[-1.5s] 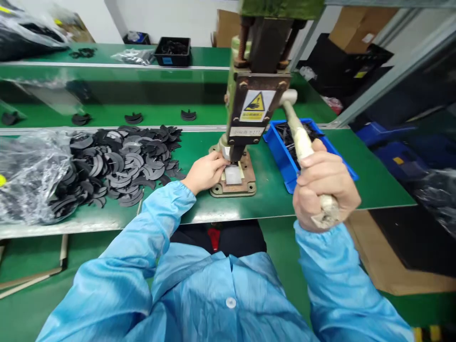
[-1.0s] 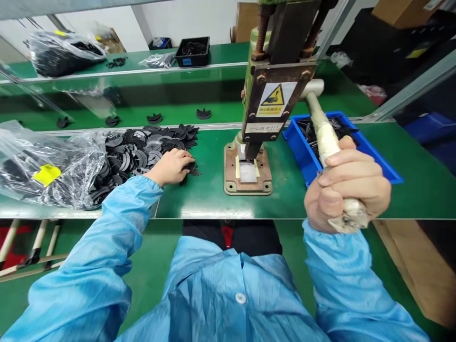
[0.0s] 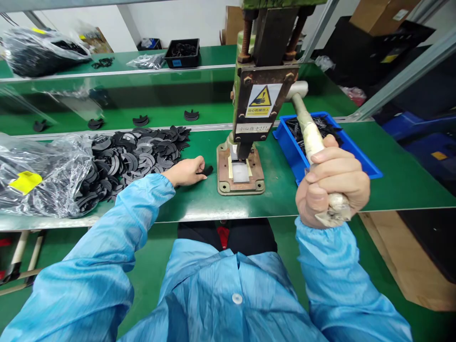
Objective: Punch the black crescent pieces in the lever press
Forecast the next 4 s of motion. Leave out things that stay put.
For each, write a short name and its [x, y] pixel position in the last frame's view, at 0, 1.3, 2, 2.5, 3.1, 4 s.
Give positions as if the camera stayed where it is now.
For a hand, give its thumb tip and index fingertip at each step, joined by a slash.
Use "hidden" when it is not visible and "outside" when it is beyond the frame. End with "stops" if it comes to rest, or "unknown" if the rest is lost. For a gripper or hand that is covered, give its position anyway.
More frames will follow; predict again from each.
black crescent piece: [207, 171] [234, 166] [238, 163] stops
black crescent piece: hidden hidden hidden hidden [192, 166] [205, 192]
left hand: [204, 177]/[202, 170] [240, 159]/[230, 160] [241, 159]/[234, 160] [170, 167]/[172, 161] [189, 167]/[191, 162] [207, 199]/[211, 182]

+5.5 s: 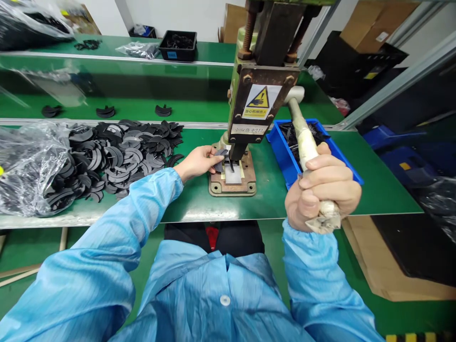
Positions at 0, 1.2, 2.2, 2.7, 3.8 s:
tape-wrapped press lever: [307, 146] [307, 147] [310, 142] [401, 49] [401, 49]
black crescent piece: [232, 165] [232, 165] [232, 165] [220, 174] [224, 202]
black crescent piece: [220, 154] [222, 157] [222, 160] [213, 174] [218, 200]
left hand: [227, 158]/[217, 159] [230, 159]/[221, 161] [229, 159]/[225, 161] [217, 168]/[207, 175] [218, 196]/[205, 204]
right hand: [302, 194]/[307, 194] [305, 196]/[305, 196] [315, 190]/[320, 186] [277, 155]/[296, 137] [222, 206]/[219, 202]

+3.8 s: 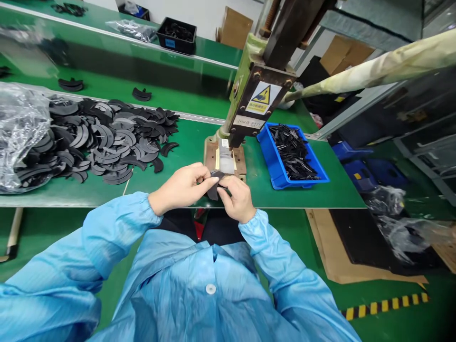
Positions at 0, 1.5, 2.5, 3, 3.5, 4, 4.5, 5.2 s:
tape-wrapped press lever: [370, 72] [370, 72] [370, 72] [370, 72] [370, 72] [370, 72] [370, 72] [332, 124]
black crescent piece: [222, 186] [199, 103] stops
black crescent piece: [214, 186] [199, 103] stops
thin black plastic strip: hidden hidden [309, 162] [258, 196] [222, 203] [223, 201] [227, 155] [229, 155]
left hand: [217, 180]/[205, 187] [201, 148]/[199, 144] [207, 164]/[199, 160] [208, 165]/[201, 161] [222, 211]/[224, 197] [219, 202]/[218, 201] [221, 154]/[215, 153] [224, 155]/[224, 156]
right hand: [218, 191]/[216, 187] [303, 174]/[300, 171] [305, 162]/[306, 160] [255, 196]/[250, 191] [224, 204]/[220, 200] [224, 204]/[219, 197] [363, 143]/[388, 111] [352, 153]/[343, 157]

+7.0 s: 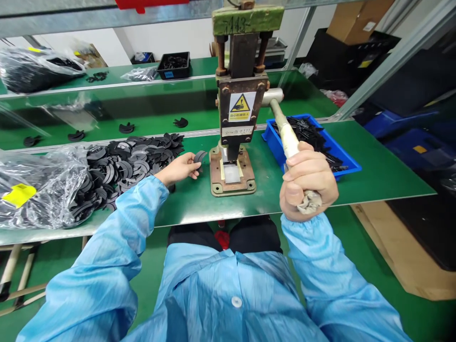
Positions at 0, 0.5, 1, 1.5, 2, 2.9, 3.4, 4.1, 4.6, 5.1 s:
black crescent piece: [199, 157] [223, 167] [224, 168] [224, 167] [227, 167] stops
black crescent piece: hidden hidden hidden hidden hidden [188, 184] [189, 185] [213, 157] [218, 159] [219, 160]
left hand: [204, 166]/[197, 164] [229, 159]/[222, 162] [231, 163]/[226, 161] [231, 163]/[227, 161] [230, 165]/[227, 163] [192, 195]/[187, 190] [190, 188]/[186, 188] [220, 162]/[212, 164] [224, 161]/[217, 164] [225, 162]/[216, 166]

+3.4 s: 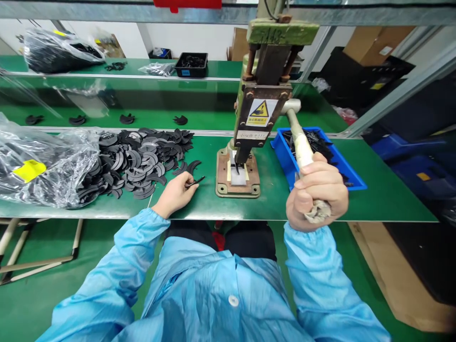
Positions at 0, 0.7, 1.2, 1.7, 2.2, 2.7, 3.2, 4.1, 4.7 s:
tape-wrapped press lever: [303, 149] [304, 150] [304, 148] [303, 149] [312, 143] [411, 58] stops
black crescent piece: [237, 167] [237, 167] [237, 167] [237, 167] [237, 167] [236, 176] [236, 207] [232, 209] [208, 128]
black crescent piece: [197, 181] [224, 157] [230, 160] [231, 160] [228, 163] [217, 178] [213, 211] [219, 214] [206, 128]
left hand: [197, 185]/[193, 185] [229, 164]/[221, 164] [233, 163]/[225, 165] [234, 164]/[224, 166] [235, 165]/[227, 167] [233, 174]/[222, 179] [237, 202]/[224, 206] [229, 199]/[221, 197] [208, 131]/[206, 135]
right hand: [300, 193]/[301, 194] [300, 193]/[303, 195] [301, 194]/[303, 196] [302, 194]/[303, 197] [322, 180]/[325, 175] [269, 173]/[277, 159] [230, 206]/[233, 203] [238, 209]/[234, 203] [272, 197]/[272, 189]

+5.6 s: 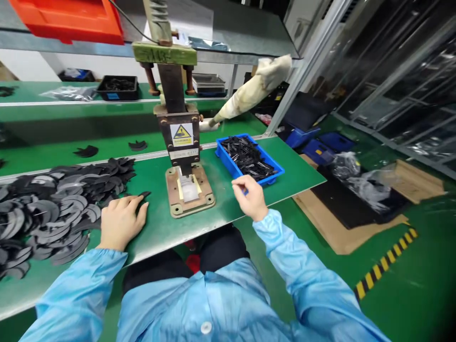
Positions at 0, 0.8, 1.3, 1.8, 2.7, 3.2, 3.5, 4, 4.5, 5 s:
tape-wrapped press lever: [246, 97] [246, 97] [246, 97] [246, 97] [246, 97] [246, 97] [241, 99] [219, 158] stops
black crescent piece: [143, 197] [143, 197] [143, 197] [143, 197] [143, 197] [143, 197] [143, 197] [143, 197] [135, 196] [153, 196]
thin black plastic strip: hidden hidden [251, 160] [187, 229] [192, 226] [178, 187] [184, 183] stops
left hand: [146, 205]/[143, 198] [144, 205]/[141, 200] [143, 204]/[138, 199] [193, 234]/[192, 221] [193, 233]/[193, 231] [177, 185]/[172, 184] [181, 182]/[183, 182] [177, 184]/[181, 182] [138, 200]/[135, 194] [157, 190]/[148, 196]
right hand: [234, 186]/[232, 184] [247, 162]/[242, 159] [254, 158]/[250, 158] [202, 221]/[203, 221] [199, 222]/[196, 223] [241, 158]/[240, 145] [251, 91]/[239, 64] [223, 191]/[227, 192] stops

